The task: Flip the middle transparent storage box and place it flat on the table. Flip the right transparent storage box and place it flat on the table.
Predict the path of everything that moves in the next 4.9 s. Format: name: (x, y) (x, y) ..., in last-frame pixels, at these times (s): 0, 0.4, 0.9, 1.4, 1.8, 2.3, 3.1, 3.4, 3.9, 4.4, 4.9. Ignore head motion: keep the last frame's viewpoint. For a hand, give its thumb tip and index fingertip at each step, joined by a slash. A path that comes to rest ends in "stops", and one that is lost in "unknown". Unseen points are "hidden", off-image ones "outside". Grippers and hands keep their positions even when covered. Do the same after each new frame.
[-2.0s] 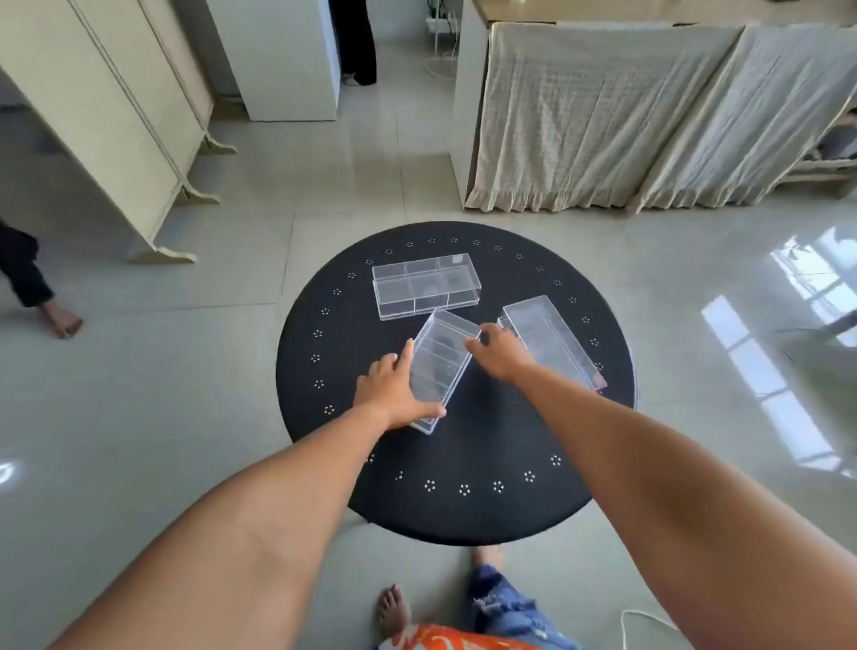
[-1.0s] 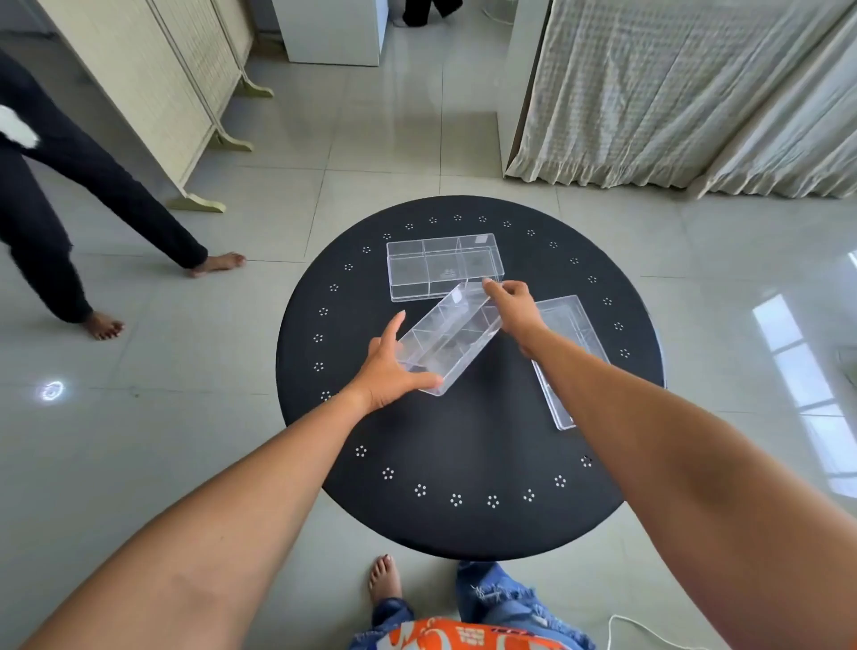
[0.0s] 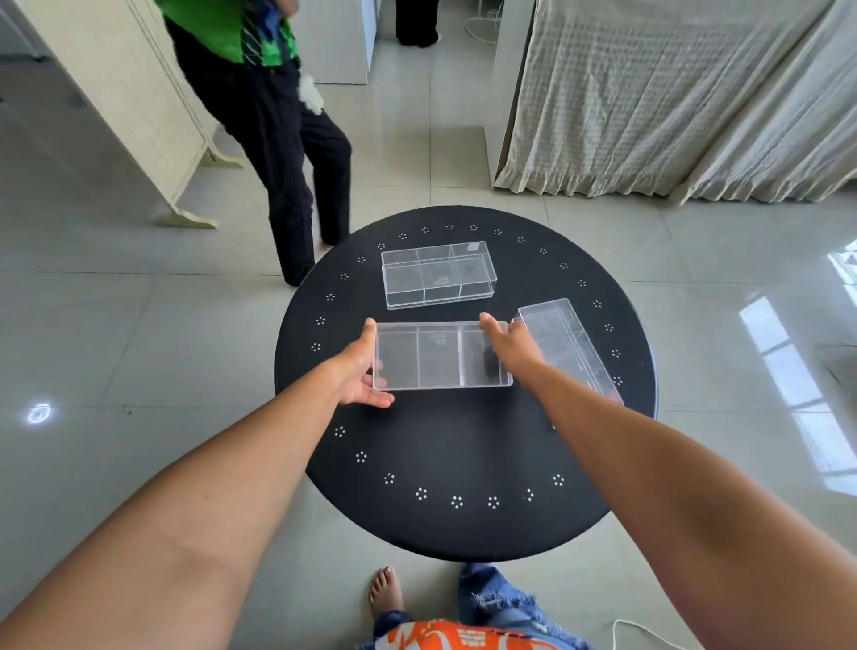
clear plastic storage box: (442, 355) (442, 369) (439, 372) (448, 372) stops
clear plastic storage box: (569, 352) (569, 352) (569, 352) (569, 352) (569, 352) (575, 354) (600, 329) (594, 318) (580, 327) stops
left hand: (377, 320)/(381, 360) (394, 354)/(380, 371) (395, 371)/(384, 375) (438, 326)/(441, 314) (534, 332)/(522, 299) (560, 316)/(527, 300) (585, 289)/(562, 276) (562, 296)/(546, 300) (548, 318)/(536, 320) (547, 317)/(525, 318) (485, 261)/(488, 262)
right hand: (482, 312)/(496, 337) (490, 334)/(499, 353) (491, 347)/(490, 360) (549, 351)/(541, 347) (553, 414)/(609, 373) (572, 413)/(612, 373) (681, 331)/(632, 360) (654, 313)/(636, 336) (624, 323)/(621, 339) (623, 327)/(622, 335) (571, 271)/(581, 254)

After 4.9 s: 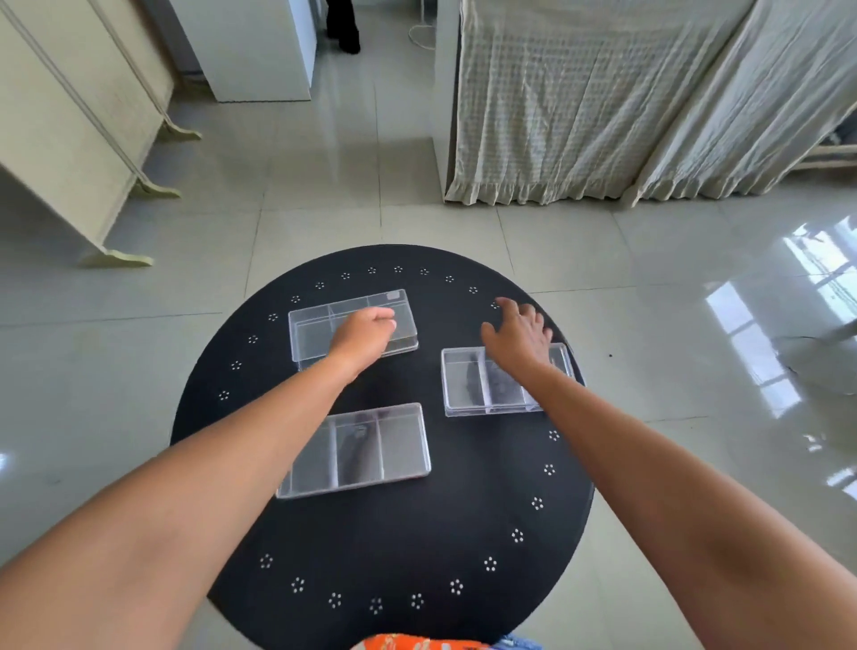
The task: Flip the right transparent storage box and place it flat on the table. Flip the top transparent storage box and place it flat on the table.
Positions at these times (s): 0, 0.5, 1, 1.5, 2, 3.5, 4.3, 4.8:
clear plastic storage box: (351, 327) (353, 330) (358, 326) (365, 315) (370, 306) (373, 314) stops
left hand: (391, 324)/(398, 321) (305, 338)/(264, 321) (312, 324)/(287, 316) (325, 326)/(311, 310) (321, 327)/(307, 281) (335, 333)/(333, 315) (312, 335)/(292, 317) (285, 397)/(291, 373)
right hand: (489, 324)/(502, 301) (398, 310)/(423, 307) (386, 312)/(407, 301) (412, 267)/(406, 293) (413, 266)/(414, 297) (406, 300)/(409, 301) (423, 312)/(442, 297) (436, 365)/(422, 350)

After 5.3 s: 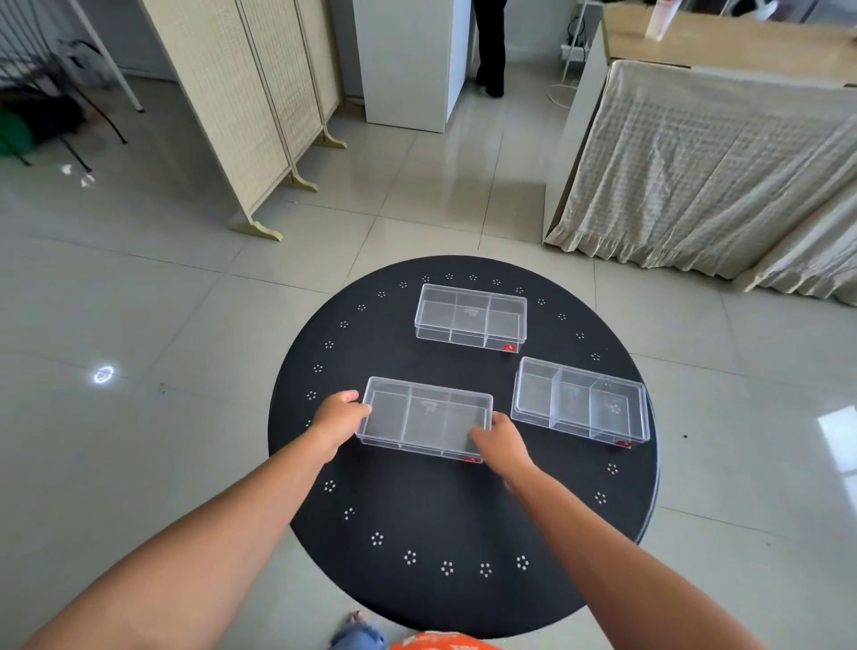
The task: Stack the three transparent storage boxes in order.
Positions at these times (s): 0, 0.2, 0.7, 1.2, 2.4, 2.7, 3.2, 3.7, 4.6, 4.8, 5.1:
clear plastic storage box: (424, 418) (417, 419) (347, 440) (335, 444) (331, 429) stops
clear plastic storage box: (580, 401) (580, 401) (580, 401) (580, 401) (576, 402) (571, 402) (454, 374) (367, 366) (369, 373) stops
left hand: (367, 411)/(356, 396) (359, 421)/(366, 407) (281, 438)/(301, 419) (277, 437)/(285, 414) (534, 397)/(523, 381) (538, 391)/(519, 376) (406, 361)/(408, 353) (317, 354)/(311, 348) (366, 316)/(376, 303) (403, 311)/(403, 298) (426, 305)/(415, 309)
right hand: (477, 435)/(474, 426) (464, 440)/(468, 421) (398, 465)/(397, 445) (389, 466)/(396, 446) (625, 415)/(659, 417) (615, 421)/(620, 428) (492, 401)/(490, 394) (397, 380)/(401, 380) (498, 353)/(505, 354) (509, 337)/(526, 337) (517, 321)/(534, 324)

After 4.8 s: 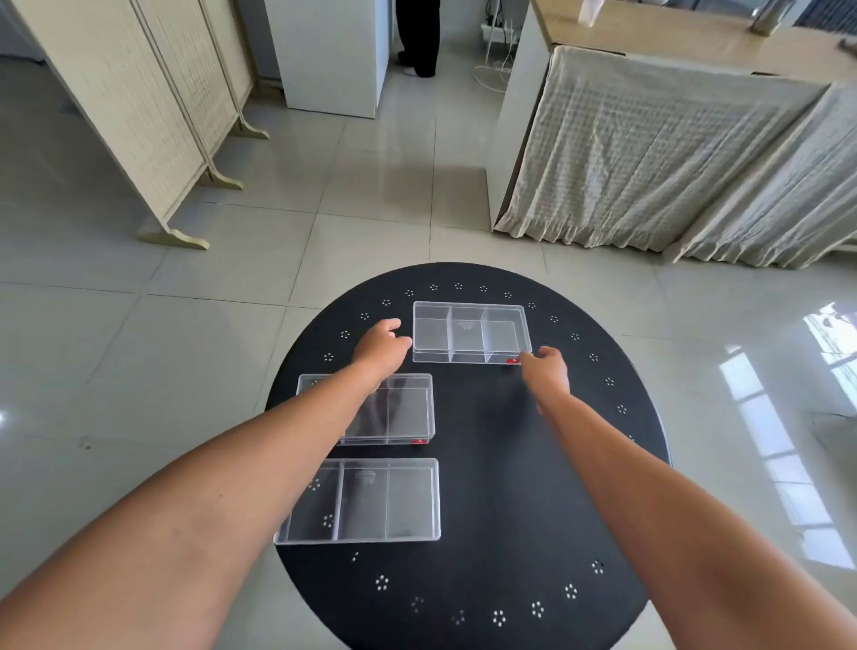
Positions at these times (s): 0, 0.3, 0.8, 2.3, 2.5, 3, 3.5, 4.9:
clear plastic storage box: (371, 409) (371, 409) (371, 409) (371, 409) (371, 409) (367, 408) (373, 396) (372, 390)
clear plastic storage box: (470, 332) (470, 332) (426, 323) (372, 331) stops
left hand: (408, 340)/(400, 323) (427, 328)/(410, 332) (379, 329)/(385, 324) (311, 339)/(305, 327) (307, 348)/(296, 339) (300, 406)/(295, 402) (309, 397)/(304, 389) (305, 414)/(295, 404)
right hand: (523, 355)/(535, 350) (526, 335)/(537, 334) (474, 331)/(464, 329) (435, 339)/(422, 330) (435, 350)/(428, 352) (424, 404)/(426, 428) (442, 409)/(441, 407) (441, 404)/(456, 392)

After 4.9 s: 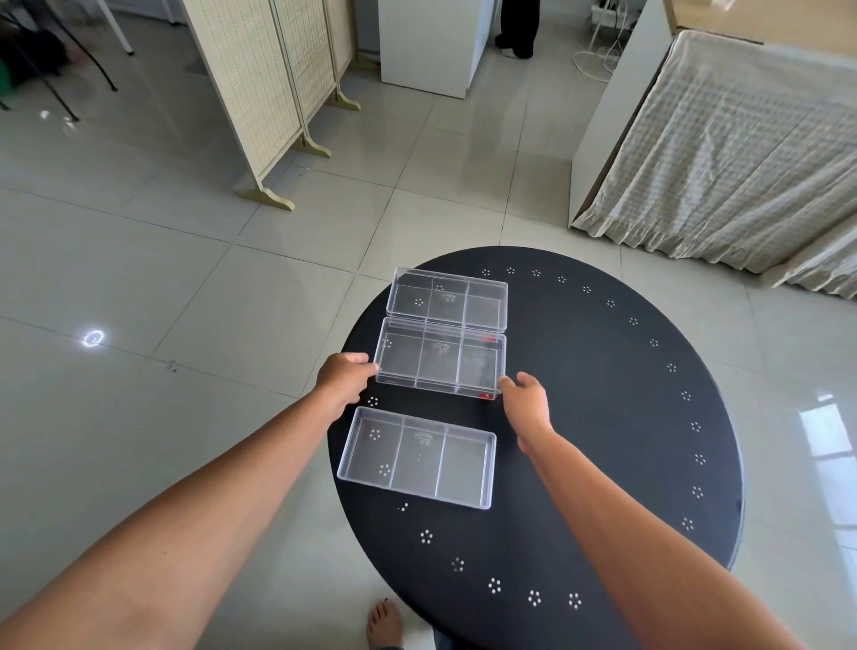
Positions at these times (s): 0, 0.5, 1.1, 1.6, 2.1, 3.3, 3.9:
clear plastic storage box: (418, 457) (418, 458) (429, 433) (431, 424) stops
left hand: (376, 368)/(366, 358) (360, 433)/(359, 428) (365, 417)/(370, 404) (368, 408)/(369, 396) (369, 406)/(369, 392) (367, 407)/(369, 393) (362, 405)/(357, 384)
right hand: (506, 383)/(520, 375) (490, 463)/(490, 480) (504, 454)/(497, 462) (505, 444)/(491, 453) (505, 440)/(493, 449) (504, 441)/(497, 450) (512, 450)/(510, 456)

